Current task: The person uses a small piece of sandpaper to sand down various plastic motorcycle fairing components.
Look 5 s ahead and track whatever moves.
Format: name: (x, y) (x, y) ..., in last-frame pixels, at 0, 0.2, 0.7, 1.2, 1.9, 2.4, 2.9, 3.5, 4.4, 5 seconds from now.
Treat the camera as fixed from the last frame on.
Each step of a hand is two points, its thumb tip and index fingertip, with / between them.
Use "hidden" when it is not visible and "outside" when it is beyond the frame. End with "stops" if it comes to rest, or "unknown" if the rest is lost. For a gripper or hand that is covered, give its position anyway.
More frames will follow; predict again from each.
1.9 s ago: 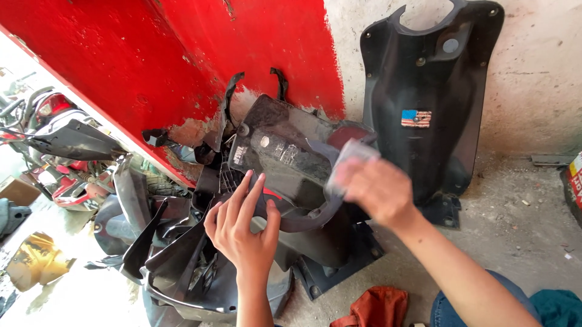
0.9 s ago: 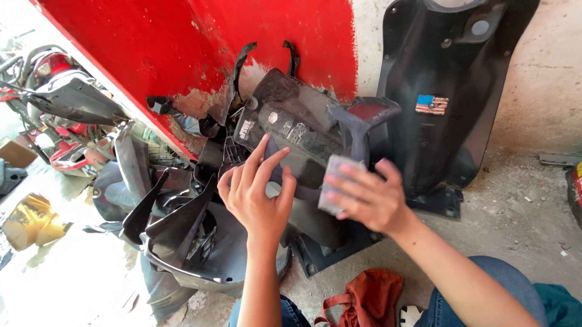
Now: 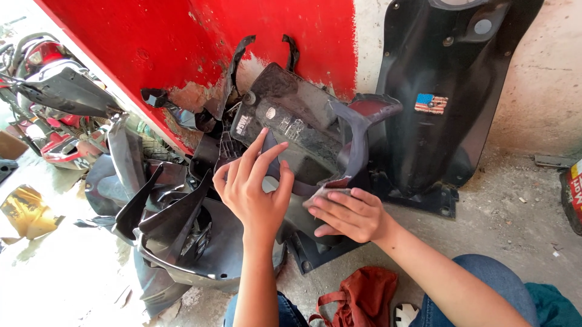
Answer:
folded grey sandpaper: (326, 194) (330, 187) (358, 156) (342, 170) (367, 151) (331, 193) (329, 187) (331, 176) (324, 166) (313, 167)
black plastic fairing panel with grey U-shaped collar: (309, 207) (310, 205) (317, 203) (318, 207) (318, 204) (308, 206) (309, 211) (301, 212) (294, 211) (287, 215)
left hand: (282, 164)/(282, 146) (282, 164)/(283, 146) (283, 165)/(284, 149) (280, 163)/(280, 148) (280, 161)/(281, 148) (273, 160)/(274, 147) (281, 159)/(275, 145) (263, 166)/(248, 151) (255, 173)/(255, 156) (261, 181)/(256, 158)
right hand: (317, 220)/(315, 205) (313, 210)/(314, 199) (354, 178)/(349, 155) (344, 190)/(334, 173) (375, 163)/(363, 150) (351, 191)/(340, 183) (339, 199)/(321, 189) (344, 185)/(329, 175) (344, 180)/(323, 161) (326, 183)/(305, 167)

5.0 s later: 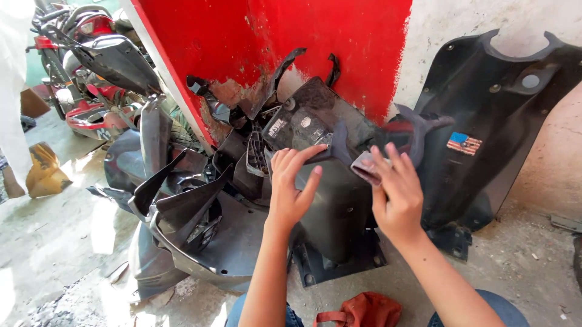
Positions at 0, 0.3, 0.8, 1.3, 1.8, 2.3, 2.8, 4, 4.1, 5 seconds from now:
folded grey sandpaper: (367, 167) (353, 179) (336, 166) (319, 152) (335, 144) (345, 130) (312, 158) (311, 161) (284, 185) (278, 167)
black plastic fairing panel with grey U-shaped collar: (336, 204) (332, 206) (332, 207) (329, 206) (328, 203) (325, 198) (323, 207) (315, 212) (340, 202) (338, 201)
left hand: (318, 169)/(320, 147) (308, 169)/(309, 152) (309, 171)/(311, 153) (303, 175)/(306, 155) (289, 168)/(295, 141) (276, 160)/(286, 165) (271, 156)/(283, 164) (272, 152)/(286, 165) (273, 153)/(285, 166) (267, 151)/(279, 164)
right hand: (375, 185)/(362, 164) (367, 189)/(353, 171) (342, 185)/(329, 165) (335, 170)/(321, 145) (344, 164)/(333, 142) (350, 158)/(338, 135) (321, 176)/(308, 159) (321, 179)/(314, 154) (303, 197)/(289, 176) (289, 186)/(277, 165)

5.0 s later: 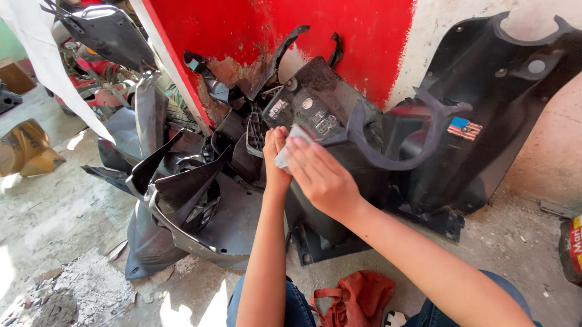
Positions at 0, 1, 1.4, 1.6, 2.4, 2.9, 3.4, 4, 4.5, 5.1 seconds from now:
folded grey sandpaper: (293, 145) (333, 143) (370, 109) (348, 138) (378, 139) (373, 185) (458, 151) (427, 157) (446, 160) (426, 150)
black plastic fairing panel with grey U-shaped collar: (350, 182) (335, 189) (339, 185) (336, 188) (339, 185) (338, 177) (351, 182) (366, 184) (378, 185) (372, 203)
left hand: (278, 129)/(289, 144) (275, 128)/(294, 140) (281, 129)/(300, 141) (274, 127)/(292, 141) (276, 127)/(290, 136) (265, 128)/(283, 141) (256, 127)/(279, 139) (222, 131)/(247, 146) (235, 136)/(265, 146) (298, 134)/(285, 113)
right hand: (303, 165)/(292, 143) (348, 157)/(335, 138) (376, 139)/(363, 117) (361, 154)/(349, 136) (382, 165)/(369, 146) (388, 195)/(375, 183) (465, 165)/(469, 150) (438, 143)/(433, 138) (434, 148)/(457, 121) (421, 137)/(439, 115)

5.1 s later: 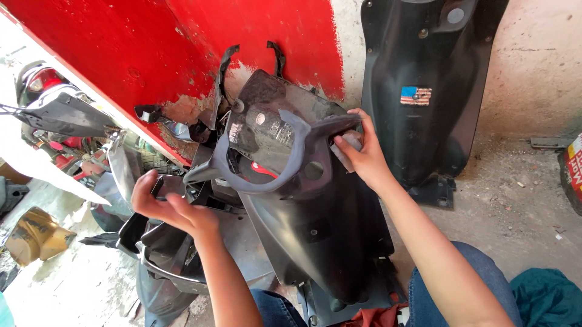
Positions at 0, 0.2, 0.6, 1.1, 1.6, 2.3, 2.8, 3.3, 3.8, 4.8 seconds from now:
folded grey sandpaper: (346, 150) (347, 150) (316, 163) (319, 145) (315, 166) (322, 150) (315, 160) (314, 166) (316, 164) (324, 142)
left hand: (180, 193)/(176, 170) (274, 178)/(259, 166) (278, 165)/(265, 171) (277, 165)/(263, 172) (276, 164)/(263, 172) (277, 163)/(264, 171) (273, 163)/(262, 170) (275, 161)/(264, 167) (277, 162)/(266, 169) (277, 164)/(275, 153)
right hand: (336, 139)/(347, 113) (336, 137)/(348, 111) (322, 168)/(326, 146) (316, 161)/(316, 144) (309, 190)/(305, 168) (312, 178)/(310, 161) (314, 181)/(313, 163) (305, 187)/(308, 166) (308, 186)/(307, 163) (313, 167)/(313, 149)

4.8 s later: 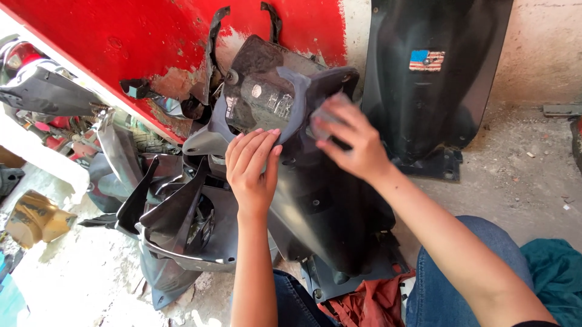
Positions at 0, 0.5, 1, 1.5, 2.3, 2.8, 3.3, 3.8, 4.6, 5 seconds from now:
folded grey sandpaper: (329, 116) (323, 125) (315, 145) (329, 118) (322, 131) (328, 110) (328, 126) (340, 131) (332, 112) (330, 116)
black plastic fairing panel with grey U-shaped collar: (314, 195) (314, 194) (314, 195) (311, 194) (311, 193) (313, 194) (314, 193) (315, 192) (345, 174) (339, 175)
left hand: (278, 143)/(275, 131) (278, 144)/(275, 130) (276, 144)/(272, 130) (273, 144)/(270, 129) (274, 145)/(273, 132) (274, 145)/(273, 133) (273, 145)/(271, 130) (276, 146)/(273, 131) (284, 145)/(271, 138) (281, 142)/(258, 146)
right hand: (318, 145)/(317, 125) (321, 145)/(315, 133) (307, 162)/(310, 147) (314, 146)/(315, 130) (312, 153)/(312, 140) (317, 133)/(321, 116) (316, 153)/(318, 138) (334, 146)/(338, 130) (336, 125)/(331, 109) (331, 131)/(327, 112)

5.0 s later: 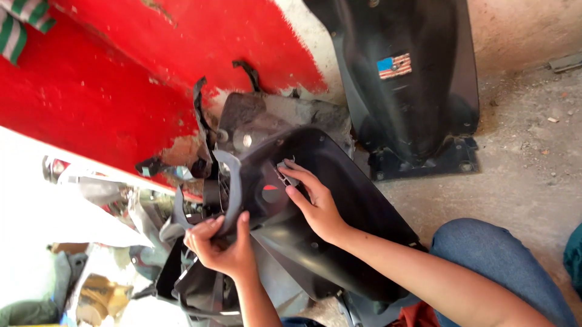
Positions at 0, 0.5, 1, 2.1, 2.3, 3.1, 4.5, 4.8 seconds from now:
folded grey sandpaper: (286, 173) (263, 194) (251, 175) (245, 174) (231, 183) (233, 183) (245, 187) (240, 199)
black plastic fairing panel with grey U-shaped collar: (309, 227) (280, 238) (266, 236) (274, 222) (274, 224) (266, 226) (257, 224) (259, 224)
left hand: (245, 212)/(222, 223) (179, 236)/(179, 250) (171, 239)/(177, 253) (165, 242)/(173, 258) (168, 240)/(173, 260) (169, 237)/(174, 255) (199, 211)/(169, 219) (197, 213)/(168, 219)
right hand: (290, 187)/(283, 169) (262, 211)/(259, 196) (246, 185)/(244, 174) (242, 190)/(239, 177) (233, 202)/(228, 187) (233, 198)/(230, 183) (242, 202)/(241, 189) (239, 216)/(236, 203)

